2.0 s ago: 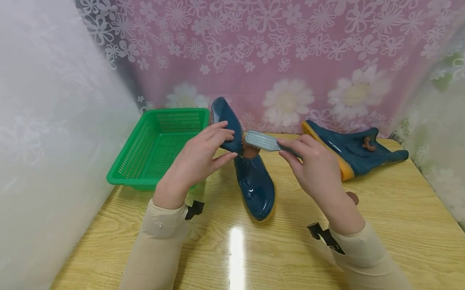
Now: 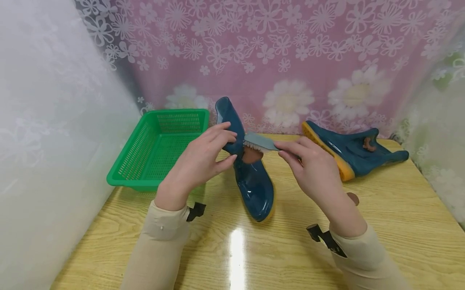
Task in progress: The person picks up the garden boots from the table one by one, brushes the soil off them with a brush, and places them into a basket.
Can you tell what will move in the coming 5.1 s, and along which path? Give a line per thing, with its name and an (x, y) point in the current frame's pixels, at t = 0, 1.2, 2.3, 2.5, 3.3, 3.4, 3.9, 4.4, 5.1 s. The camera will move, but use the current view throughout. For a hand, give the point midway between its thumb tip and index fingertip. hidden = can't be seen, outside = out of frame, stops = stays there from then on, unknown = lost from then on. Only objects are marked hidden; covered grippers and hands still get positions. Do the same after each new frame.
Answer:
gray-blue scrub brush: (268, 143) (262, 150) (260, 147) (263, 147) (269, 143) (266, 146) (283, 135) (274, 145) (271, 144)
flat brown soil clump: (251, 155) (246, 156) (241, 145) (242, 145) (245, 144) (243, 145) (255, 137) (246, 146) (245, 144)
right hand: (282, 150) (276, 155) (277, 152) (280, 152) (285, 149) (283, 151) (296, 144) (287, 151) (283, 151)

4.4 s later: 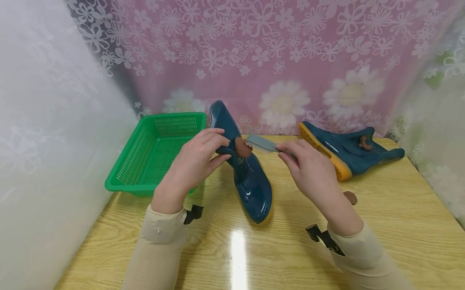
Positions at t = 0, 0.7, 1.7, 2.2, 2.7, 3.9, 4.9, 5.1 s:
gray-blue scrub brush: (270, 146) (267, 145) (265, 148) (280, 144) (275, 149) (270, 147) (298, 161) (307, 164)
flat brown soil clump: (243, 147) (241, 145) (238, 144) (255, 145) (251, 148) (249, 152) (283, 166) (295, 167)
right hand: (283, 152) (279, 152) (277, 156) (291, 152) (285, 157) (283, 154) (310, 167) (318, 169)

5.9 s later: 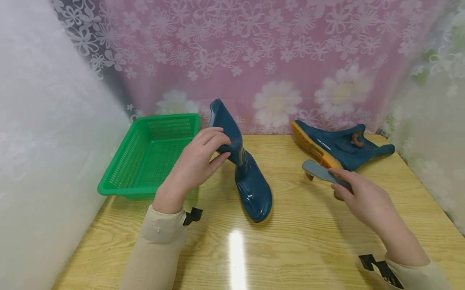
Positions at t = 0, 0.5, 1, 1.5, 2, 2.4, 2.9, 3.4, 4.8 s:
blue rubber boot with yellow sole: (243, 162) (250, 162) (247, 163) (253, 165) (254, 169) (256, 167) (258, 165) (258, 165) (162, 136)
gray-blue scrub brush: (324, 174) (332, 178) (335, 180) (336, 179) (333, 180) (334, 180) (333, 181) (333, 181) (339, 185)
flat brown soil clump: (310, 176) (317, 179) (320, 181) stops
left hand: (234, 150) (242, 155) (230, 155) (241, 160) (258, 157) (268, 159) (268, 158) (263, 147) (163, 113)
right hand: (333, 177) (339, 182) (342, 183) (342, 183) (341, 185) (341, 184) (340, 186) (340, 186) (349, 189)

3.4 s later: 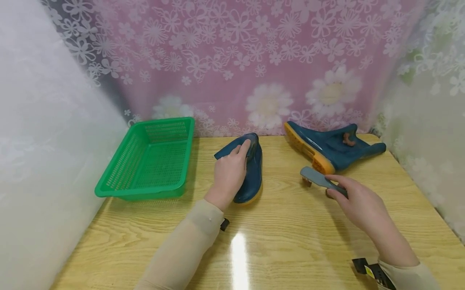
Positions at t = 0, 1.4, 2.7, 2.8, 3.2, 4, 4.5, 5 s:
blue rubber boot with yellow sole: (248, 164) (155, 138) (154, 156) (155, 155) (156, 155) (151, 151) (154, 149) (154, 149)
gray-blue scrub brush: (322, 180) (328, 183) (331, 171) (332, 170) (336, 168) (350, 167) (357, 171) (368, 176)
flat brown soil clump: (307, 182) (309, 182) (312, 169) (313, 169) (315, 167) (327, 170) (333, 174) (344, 178)
left hand: (253, 147) (156, 117) (158, 145) (158, 146) (163, 145) (189, 134) (245, 137) (301, 144)
right hand: (328, 184) (337, 187) (342, 179) (343, 179) (348, 177) (370, 176) (376, 180) (386, 185)

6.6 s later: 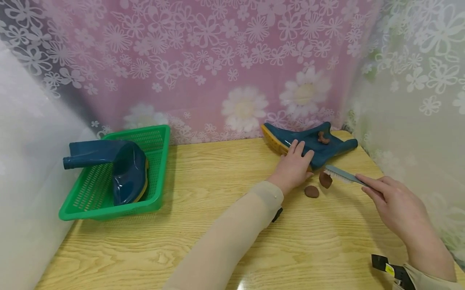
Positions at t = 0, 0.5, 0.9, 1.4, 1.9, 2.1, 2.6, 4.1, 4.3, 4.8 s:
blue rubber boot with yellow sole: (308, 146) (307, 145) (302, 140) (282, 139) (259, 143) (252, 149) (238, 160) (238, 177) (238, 176) (233, 175)
gray-blue scrub brush: (348, 176) (348, 176) (346, 176) (344, 175) (342, 176) (341, 175) (338, 175) (334, 175) stops
flat brown soil clump: (325, 180) (323, 179) (323, 179) (320, 178) (318, 179) (318, 178) (315, 178) (311, 177) (310, 177) (307, 177)
small irregular brown soil clump: (323, 139) (322, 138) (316, 137) (296, 135) (273, 138) (266, 143) (253, 156) (256, 172) stops
left hand: (317, 162) (313, 162) (308, 152) (289, 147) (266, 151) (257, 156) (239, 173) (245, 196) (254, 193) (248, 190)
right hand: (363, 182) (362, 182) (361, 182) (358, 182) (357, 182) (357, 182) (353, 181) (349, 180) (348, 180) (345, 180)

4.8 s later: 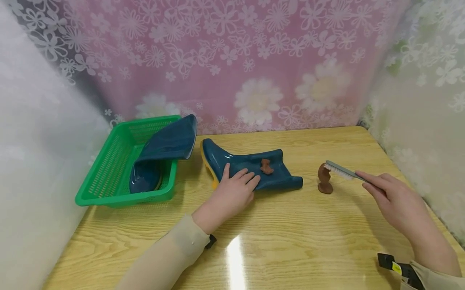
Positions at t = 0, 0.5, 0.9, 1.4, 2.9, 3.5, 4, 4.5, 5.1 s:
gray-blue scrub brush: (349, 172) (345, 171) (342, 172) (333, 164) (271, 165) (281, 161) (297, 159) (273, 161) (277, 163)
flat brown soil clump: (323, 173) (320, 172) (320, 172) (312, 169) (258, 172) (265, 169) (281, 168) (257, 169) (259, 170)
small irregular brown soil clump: (267, 167) (261, 167) (260, 167) (260, 167) hidden (271, 171) (288, 168) hidden hidden
right hand: (364, 178) (360, 177) (357, 178) (345, 169) (281, 166) (293, 162) (306, 160) (286, 163) (289, 165)

